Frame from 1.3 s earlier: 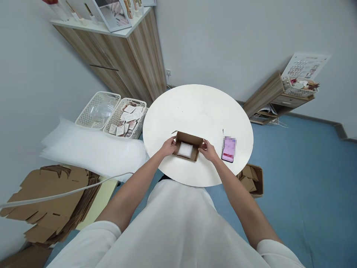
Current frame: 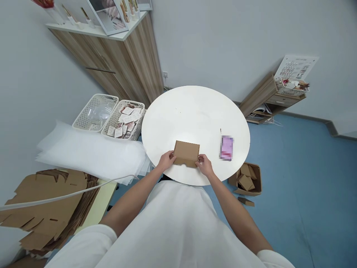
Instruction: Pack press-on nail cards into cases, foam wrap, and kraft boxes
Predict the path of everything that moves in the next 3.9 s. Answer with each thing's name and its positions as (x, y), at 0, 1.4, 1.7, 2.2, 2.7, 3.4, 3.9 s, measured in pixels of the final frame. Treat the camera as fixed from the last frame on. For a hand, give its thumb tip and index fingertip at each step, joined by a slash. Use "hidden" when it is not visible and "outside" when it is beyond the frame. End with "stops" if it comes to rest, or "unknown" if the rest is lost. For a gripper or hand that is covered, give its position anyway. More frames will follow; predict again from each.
small kraft cardboard box: (186, 153) (188, 145) (188, 145) (188, 146) (188, 148) (189, 153) (188, 159)
left hand: (176, 157)/(176, 152) (181, 146)/(178, 138) (181, 146)/(179, 139) (181, 143)/(179, 139) (179, 147)/(177, 144) (183, 156)/(178, 154) (184, 159)/(179, 157)
right hand: (197, 162)/(199, 156) (203, 140)/(200, 141) (203, 140)/(201, 142) (203, 143)/(201, 143) (202, 149)/(202, 145) (201, 158)/(204, 155) (198, 159)/(202, 157)

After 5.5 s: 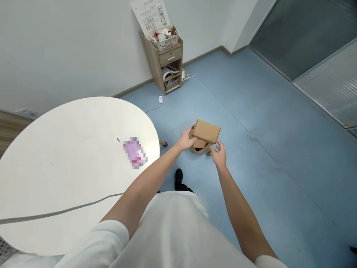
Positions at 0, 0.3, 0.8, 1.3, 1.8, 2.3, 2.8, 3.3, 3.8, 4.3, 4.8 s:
small kraft cardboard box: (206, 132) (192, 128) stops
press-on nail card: hidden hidden hidden hidden hidden hidden outside outside outside outside (29, 238)
left hand: (195, 139)/(192, 128) (180, 157)/(179, 149) (111, 208)/(113, 198) outside outside outside unknown
right hand: (212, 148)/(217, 142) (199, 158)/(201, 153) (137, 188)/(141, 181) (40, 266)/(52, 247) outside outside outside outside outside outside (46, 238)/(46, 214)

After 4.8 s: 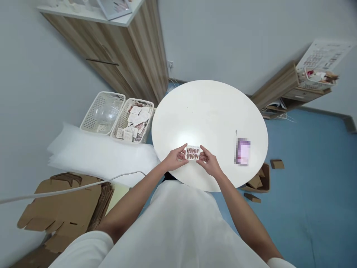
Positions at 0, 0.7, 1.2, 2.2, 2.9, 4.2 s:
press-on nail card: (193, 153) (202, 152) (174, 135) (162, 128) stops
left hand: (187, 160)/(187, 144) (196, 158)/(198, 142) (170, 141)/(170, 129) (159, 132)/(160, 123) (158, 136)/(157, 127) (131, 167)/(130, 160)
right hand: (197, 161)/(200, 146) (206, 160)/(208, 145) (180, 141)/(180, 130) (167, 134)/(169, 124) (167, 135)/(170, 127) (160, 152)/(161, 149)

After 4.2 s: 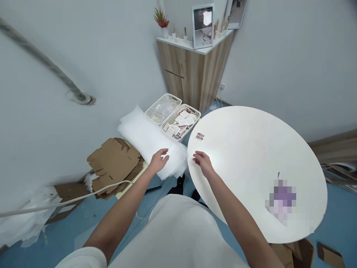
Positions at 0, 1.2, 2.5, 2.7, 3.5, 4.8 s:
clear hinged plastic case: hidden (164, 118) (192, 148) (220, 172) (246, 199) (251, 189)
left hand: (168, 156)/(169, 150) (162, 122)/(163, 122) (187, 146)/(190, 145) (214, 171)/(216, 164) (239, 211)/(247, 185) (249, 200)/(250, 178)
right hand: (195, 156)/(196, 153) (167, 119)/(165, 115) (198, 146)/(202, 146) (230, 172)/(231, 171) (246, 218)/(252, 203) (250, 203)/(256, 189)

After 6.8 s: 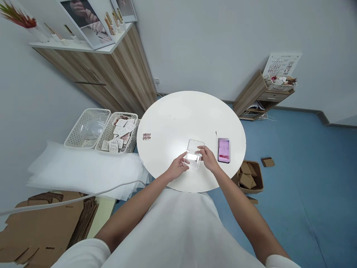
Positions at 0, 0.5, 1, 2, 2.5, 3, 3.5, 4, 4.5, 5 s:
press-on nail card: (147, 136) (147, 136) (147, 136) (147, 136) (147, 136) (147, 136) (147, 136) (148, 137) (148, 137) (162, 144)
left hand: (190, 167)/(188, 153) (187, 165)/(188, 157) (183, 164)/(184, 157) (186, 162)/(188, 158) (185, 164)/(184, 156) (164, 156)/(164, 150) (142, 141)/(143, 135) (144, 141)/(145, 135) (143, 141)/(145, 134) (157, 149)/(160, 139)
right hand: (201, 149)/(197, 148) (200, 150)/(197, 151) (197, 167)/(197, 159) (198, 165)/(195, 158) (198, 166)/(196, 157) (193, 158)/(196, 148) (156, 142)/(156, 135) (152, 141)/(152, 134) (153, 141)/(152, 134) (167, 151)/(167, 139)

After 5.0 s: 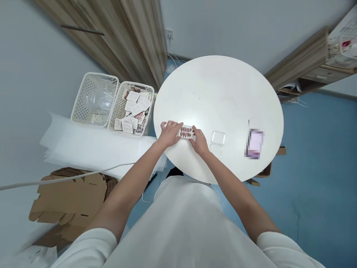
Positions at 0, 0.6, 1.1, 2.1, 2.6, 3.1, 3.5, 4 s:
press-on nail card: (186, 132) (218, 154) (216, 150) (216, 151) (216, 151) (218, 157) (221, 164) (222, 166)
clear hinged plastic case: (217, 144) (217, 144) (217, 144) (216, 145) (216, 146) (217, 153) (220, 158) (223, 158)
left hand: (180, 137)/(184, 125) (211, 158)/(215, 148) (210, 155)/(213, 145) (210, 156)/(212, 144) (210, 154)/(211, 150) (212, 157)/(211, 153) (216, 163)/(212, 159) (216, 164)/(213, 158)
right hand: (190, 139)/(192, 125) (221, 160)/(222, 148) (219, 157)/(220, 146) (221, 158)/(222, 145) (223, 156)/(222, 147) (226, 163)/(223, 152) (231, 166)/(227, 157) (236, 156)/(230, 152)

